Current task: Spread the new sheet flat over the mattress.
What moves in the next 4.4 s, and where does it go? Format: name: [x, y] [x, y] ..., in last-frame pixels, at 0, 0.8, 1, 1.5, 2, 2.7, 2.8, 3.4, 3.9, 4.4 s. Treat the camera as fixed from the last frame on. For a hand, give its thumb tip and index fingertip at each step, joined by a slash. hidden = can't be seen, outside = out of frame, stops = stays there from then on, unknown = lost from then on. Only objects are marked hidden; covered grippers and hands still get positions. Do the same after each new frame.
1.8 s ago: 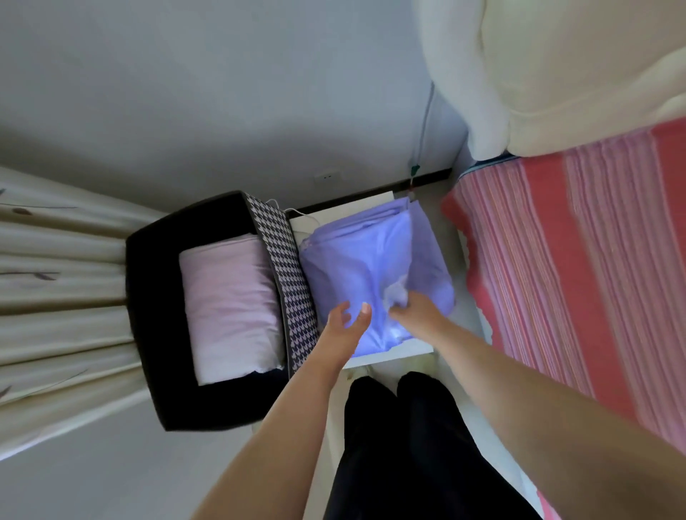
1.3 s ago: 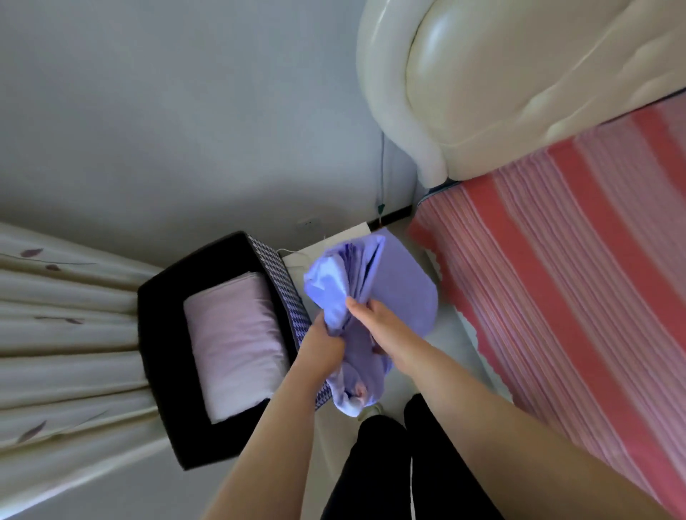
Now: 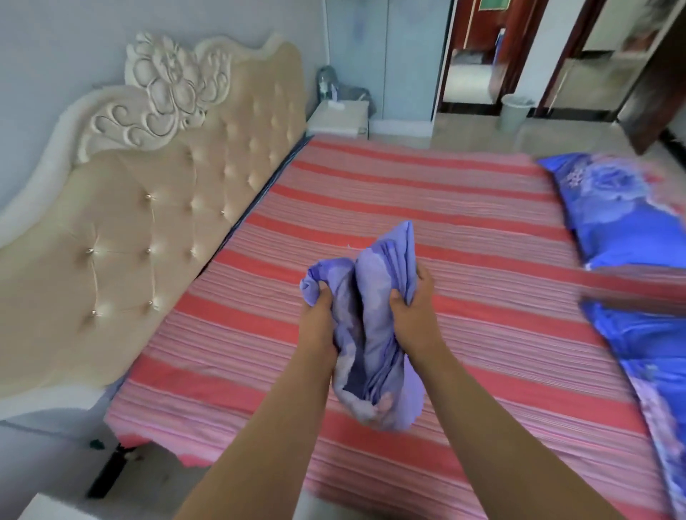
blue floral bed sheet: [367, 327] [368, 276] [366, 275] [377, 289] [416, 293] [450, 289] [446, 289] [469, 259] [440, 268] [458, 279]
left hand: [332, 287]/[342, 292] [365, 239]/[369, 249] [343, 235]/[348, 243] [376, 253]/[381, 250] [411, 241]/[402, 235] [379, 194]/[388, 193] [385, 168]/[394, 172] [360, 203]/[353, 211] [389, 201]/[363, 190] [400, 237]/[394, 227]
right hand: [391, 290]/[402, 266] [395, 241]/[386, 260] [426, 258]/[415, 259] [385, 254]/[389, 258] [454, 247]/[452, 248] [467, 210]/[472, 207] [496, 241]/[495, 236] [622, 74]/[611, 77] [615, 183]/[604, 185] [551, 216]/[548, 228]

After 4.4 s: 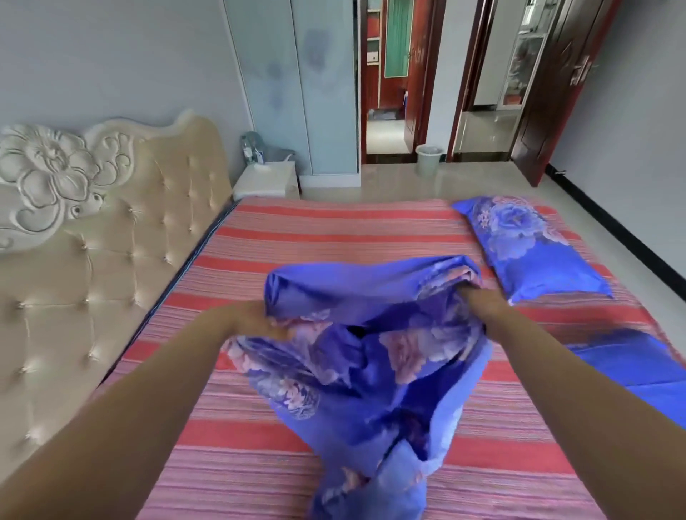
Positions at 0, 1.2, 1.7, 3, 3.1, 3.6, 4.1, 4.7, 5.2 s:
blue floral bed sheet: [370, 370] [354, 339] [354, 349] [355, 348] [357, 352] [392, 355] [424, 369] [403, 363] [309, 346]
left hand: [295, 340]/[292, 325] [331, 385]/[324, 396] [319, 414]/[312, 420] [355, 404]/[368, 423] [359, 403]/[371, 416] [393, 409]/[403, 419] [377, 368]/[378, 381] [317, 330]/[332, 327] [169, 254]/[167, 243]
right hand: [447, 289]/[447, 302] [360, 382]/[348, 388] [338, 433]/[353, 412] [385, 412]/[381, 415] [393, 408]/[388, 411] [474, 372]/[480, 374] [466, 424]/[491, 425] [415, 422]/[410, 419] [264, 390]/[274, 401]

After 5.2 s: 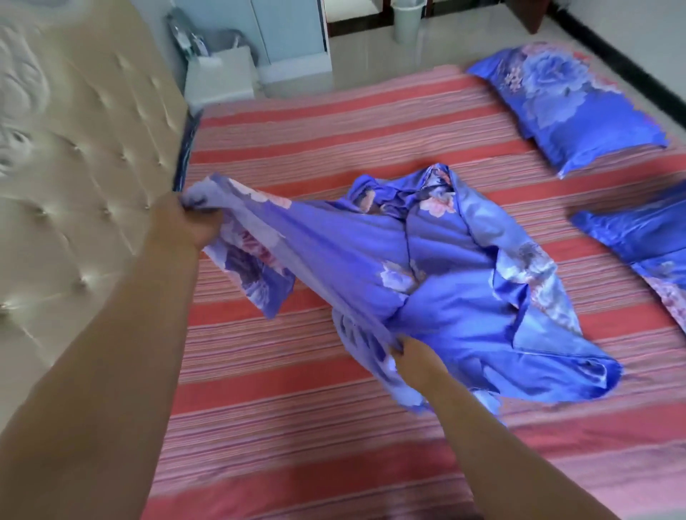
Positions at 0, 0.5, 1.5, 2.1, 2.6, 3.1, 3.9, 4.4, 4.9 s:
blue floral bed sheet: [429, 279] [361, 314] [320, 326] [327, 333] [351, 358] [427, 389] [308, 484] [314, 369] [289, 401]
left hand: [204, 197]/[187, 181] [242, 371]/[254, 368] [59, 265]/[46, 258] [174, 394]/[187, 389] [166, 369]/[183, 366] [303, 488]/[303, 473] outside unknown
right hand: [379, 340]/[386, 346] [257, 412]/[265, 391] [298, 372]/[298, 369] [182, 331]/[169, 345] [255, 422]/[262, 409] [239, 418]/[231, 422] [272, 454]/[286, 434] [305, 416]/[315, 403] [281, 471]/[286, 465]

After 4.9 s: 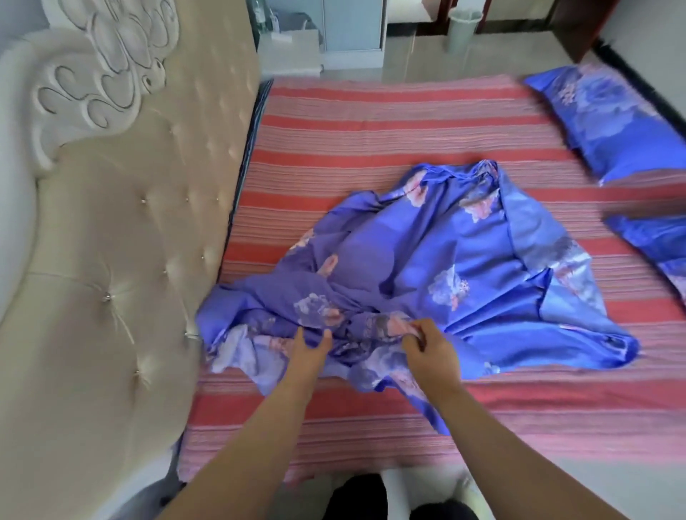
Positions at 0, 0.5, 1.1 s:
blue floral bed sheet: [418, 284] [506, 297] [477, 291]
left hand: [328, 328]/[298, 323] [528, 368]/[539, 382] [540, 384]/[524, 388]
right hand: [409, 333]/[409, 333] [523, 370]/[513, 385] [594, 380]/[598, 383]

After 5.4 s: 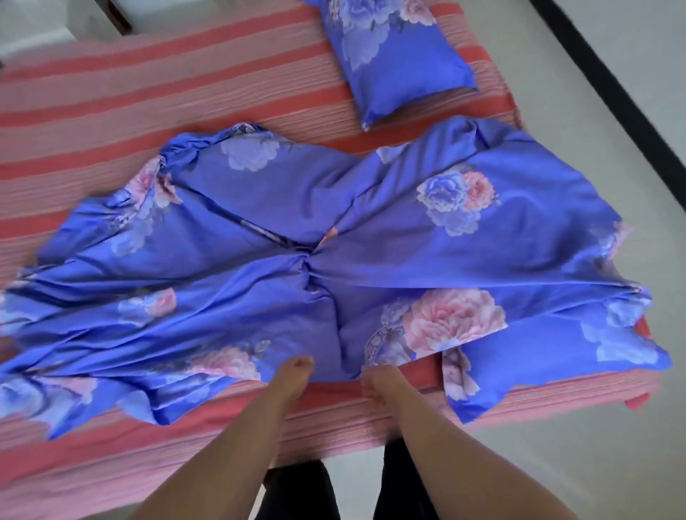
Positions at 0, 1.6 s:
blue floral bed sheet: [322, 268] [89, 337]
left hand: [307, 370]/[309, 376] outside/[9, 420]
right hand: [360, 370]/[361, 375] [52, 460]/[77, 444]

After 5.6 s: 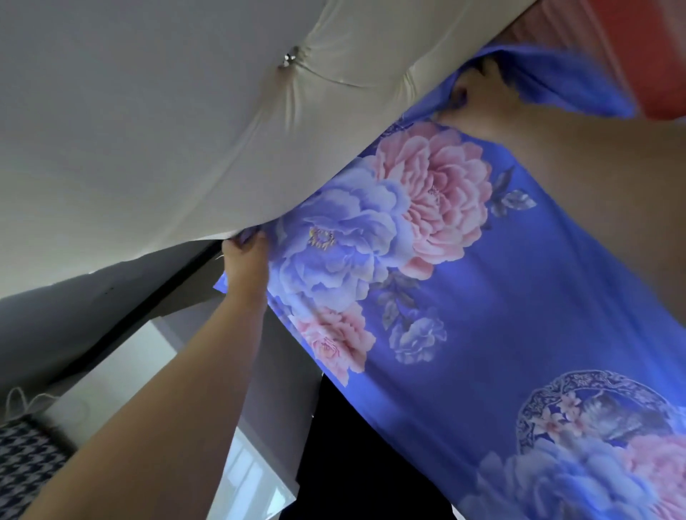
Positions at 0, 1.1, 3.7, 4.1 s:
blue floral bed sheet: [472, 289] [528, 326] outside outside
left hand: [262, 238]/[257, 239] [345, 339]/[301, 319] outside outside
right hand: [433, 117]/[451, 102] [443, 349]/[439, 322] outside outside

